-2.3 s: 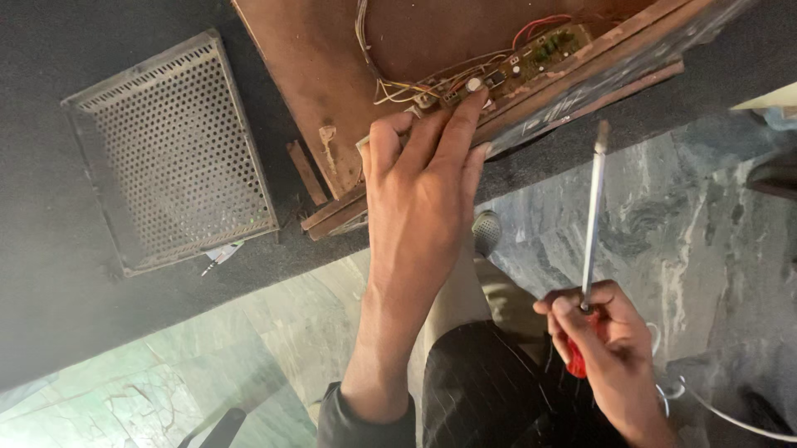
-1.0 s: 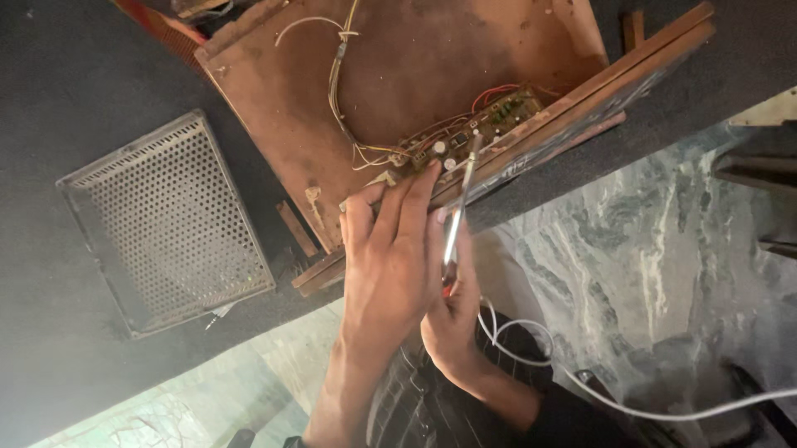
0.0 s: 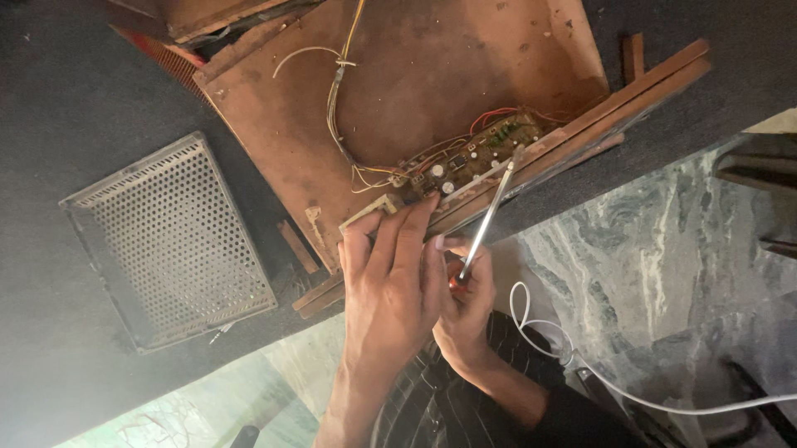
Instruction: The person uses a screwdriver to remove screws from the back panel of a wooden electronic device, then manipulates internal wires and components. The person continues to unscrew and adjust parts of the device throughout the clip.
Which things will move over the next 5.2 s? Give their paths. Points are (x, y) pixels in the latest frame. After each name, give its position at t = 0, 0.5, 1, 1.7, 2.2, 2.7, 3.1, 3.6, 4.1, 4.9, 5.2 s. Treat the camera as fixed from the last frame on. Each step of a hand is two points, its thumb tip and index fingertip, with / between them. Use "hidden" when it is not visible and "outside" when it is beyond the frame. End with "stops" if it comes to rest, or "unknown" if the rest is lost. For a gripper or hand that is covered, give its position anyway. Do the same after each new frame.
long red-handled screwdriver: (479, 236) (500, 234) (506, 223) (497, 219) (503, 215) (449, 243) (516, 219) (514, 212) (490, 216) (498, 200) (475, 208)
black wooden back panel with circuit board: (511, 174) (510, 180) (515, 184) (518, 185) (511, 190) (504, 194) (504, 196) (504, 196) (507, 197) (532, 182) (514, 173)
left hand: (434, 244)/(426, 198) (433, 247)/(427, 199) (435, 244)/(429, 200) (436, 244)/(430, 202) (437, 247)/(428, 203) (431, 249)/(427, 203) (435, 249)/(427, 205) (436, 250)/(425, 204) (438, 247)/(429, 204) (433, 236)/(431, 198) (420, 230)/(417, 198)
right hand: (431, 263)/(441, 248) (446, 252)/(452, 242) (444, 244)/(446, 241) (436, 250)/(452, 240) (441, 245)/(451, 238) (439, 245)/(459, 234) (450, 247)/(453, 239) (446, 243)/(448, 241) (443, 246)/(451, 238) (447, 241)/(448, 236) (437, 238)/(451, 231)

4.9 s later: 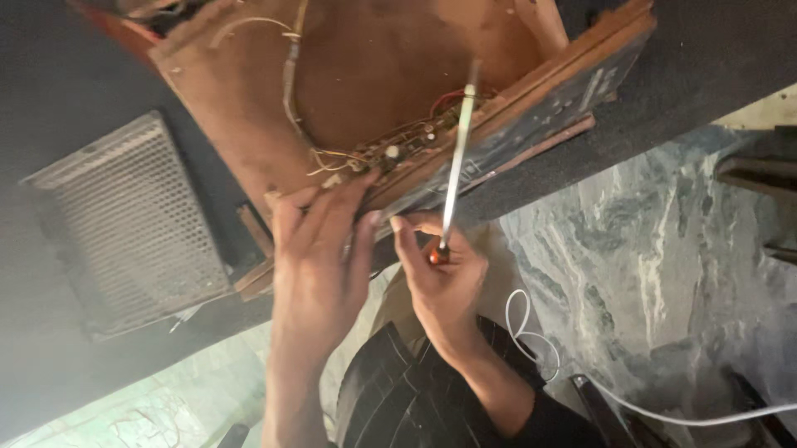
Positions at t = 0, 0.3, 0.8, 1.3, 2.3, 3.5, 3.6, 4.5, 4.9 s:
long red-handled screwdriver: (453, 187) (428, 195) (448, 175) (439, 185) (438, 183) (412, 174) (395, 174) (440, 170) (449, 174)
black wooden back panel with circuit board: (473, 159) (462, 155) (462, 146) (425, 181) (427, 179) (423, 170) (420, 170) (403, 177) (393, 177)
left hand: (369, 219)/(366, 177) (361, 215)/(356, 180) (361, 214)/(353, 176) (370, 206)/(358, 178) (371, 201)/(362, 176) (366, 197)/(354, 168) (364, 200)/(354, 172) (359, 203)/(345, 166) (356, 202)/(343, 166)
right hand: (399, 230)/(402, 226) (387, 226)/(402, 219) (395, 227)/(397, 224) (395, 218)/(399, 212) (400, 205)/(399, 210) (388, 216)/(398, 211) (386, 222)/(398, 209) (393, 214)/(399, 204) (390, 215)/(398, 202)

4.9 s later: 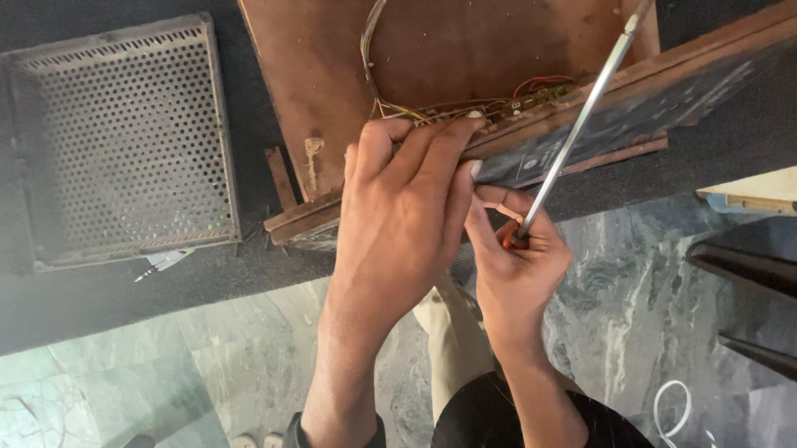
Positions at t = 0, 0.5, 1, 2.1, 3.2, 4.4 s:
long red-handled screwdriver: (557, 168) (560, 161) (575, 185) (593, 172) (598, 165) (350, 235)
black wooden back panel with circuit board: (536, 143) (535, 141) (545, 144) (553, 144) (553, 134) (531, 146)
left hand: (469, 167)/(472, 116) (466, 170)/(467, 117) (466, 187)/(476, 123) (493, 213)/(504, 194) (500, 174)/(482, 187) (240, 270)/(227, 265)
right hand: (468, 203)/(479, 190) (466, 205)/(490, 189) (481, 203)/(511, 216) (514, 213)/(534, 196) (514, 231)/(529, 208) (328, 295)/(326, 271)

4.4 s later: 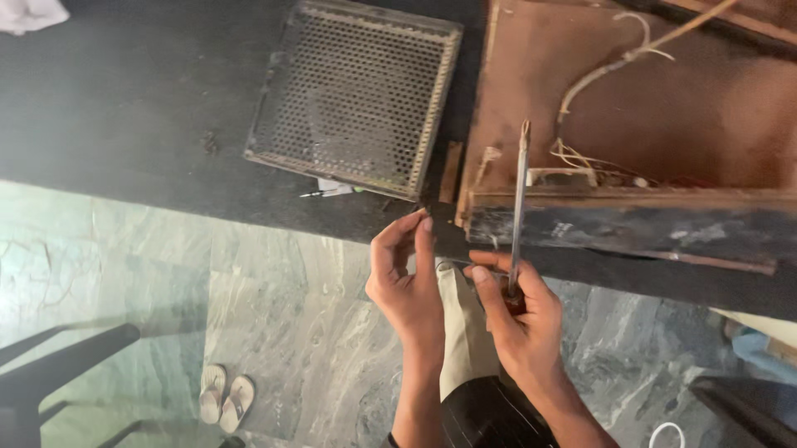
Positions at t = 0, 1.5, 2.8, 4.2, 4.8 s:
long red-handled screwdriver: (517, 236) outside (428, 217) (542, 351) (528, 347)
perforated metal speaker grille: (356, 97) outside (254, 9) stops
left hand: (424, 226)/(414, 219) (143, 2)/(134, 3) (406, 154)/(407, 149) (570, 320)/(559, 310) (564, 315)/(555, 307)
right hand: (479, 274)/(478, 256) outside (417, 247)/(416, 221) (541, 409)/(540, 365) (530, 414)/(529, 375)

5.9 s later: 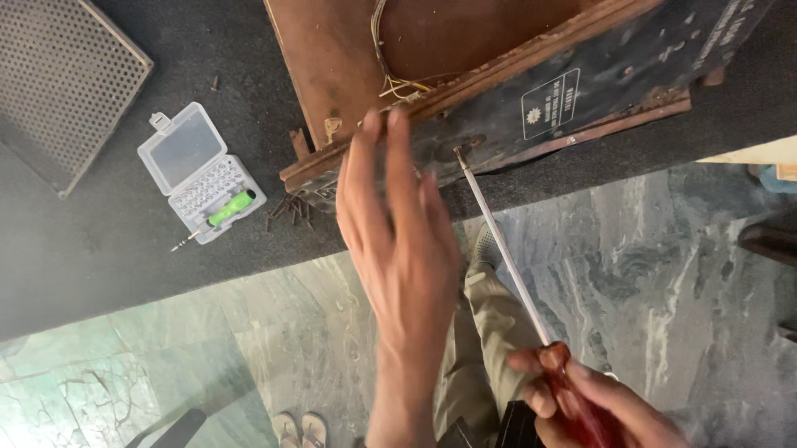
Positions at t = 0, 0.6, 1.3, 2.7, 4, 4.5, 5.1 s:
long red-handled screwdriver: (530, 309) (532, 300) (544, 298) (558, 318) (565, 357) (566, 366) (567, 377)
black wooden back panel with circuit board: (529, 106) (528, 110) (536, 114) (528, 126) (507, 136) (513, 131) (509, 125)
small dark screw: (457, 151) (456, 155) (468, 154) (472, 170) hidden hidden hidden
left hand: (428, 178)/(400, 135) (409, 164)/(411, 117) (413, 169)/(425, 125) (423, 166)/(422, 138) (434, 153)/(431, 108) (437, 156)/(438, 112) (427, 159)/(431, 111)
right hand: (572, 360)/(549, 363) (554, 370)/(566, 335) (568, 358)/(570, 319) (600, 381)/(588, 352) (622, 429)/(613, 396) unknown

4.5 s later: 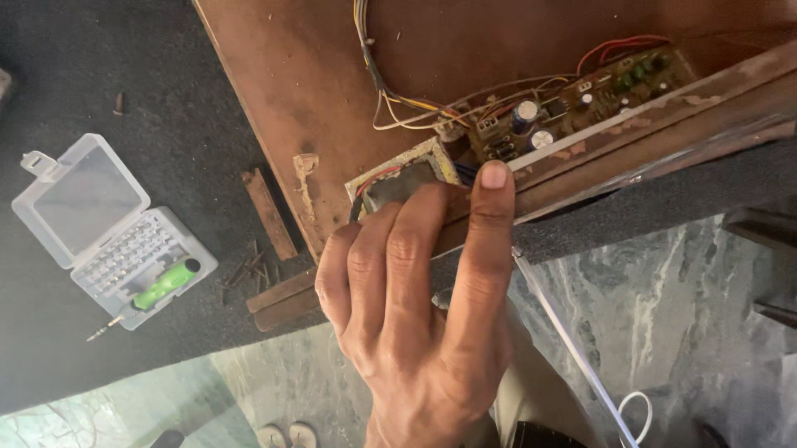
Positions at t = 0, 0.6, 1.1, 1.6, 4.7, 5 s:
long red-handled screwdriver: (587, 370) (588, 381) (584, 380) (567, 389) hidden (532, 372)
black wooden back panel with circuit board: (610, 168) (620, 167) (629, 166) (635, 173) (662, 137) (685, 128)
small dark screw: hidden hidden hidden (475, 224) hidden (443, 189)
left hand: (478, 215)/(492, 158) (466, 232)/(483, 163) (464, 230)/(480, 163) (475, 243)/(476, 166) (469, 226)/(463, 157) (470, 215)/(477, 132)

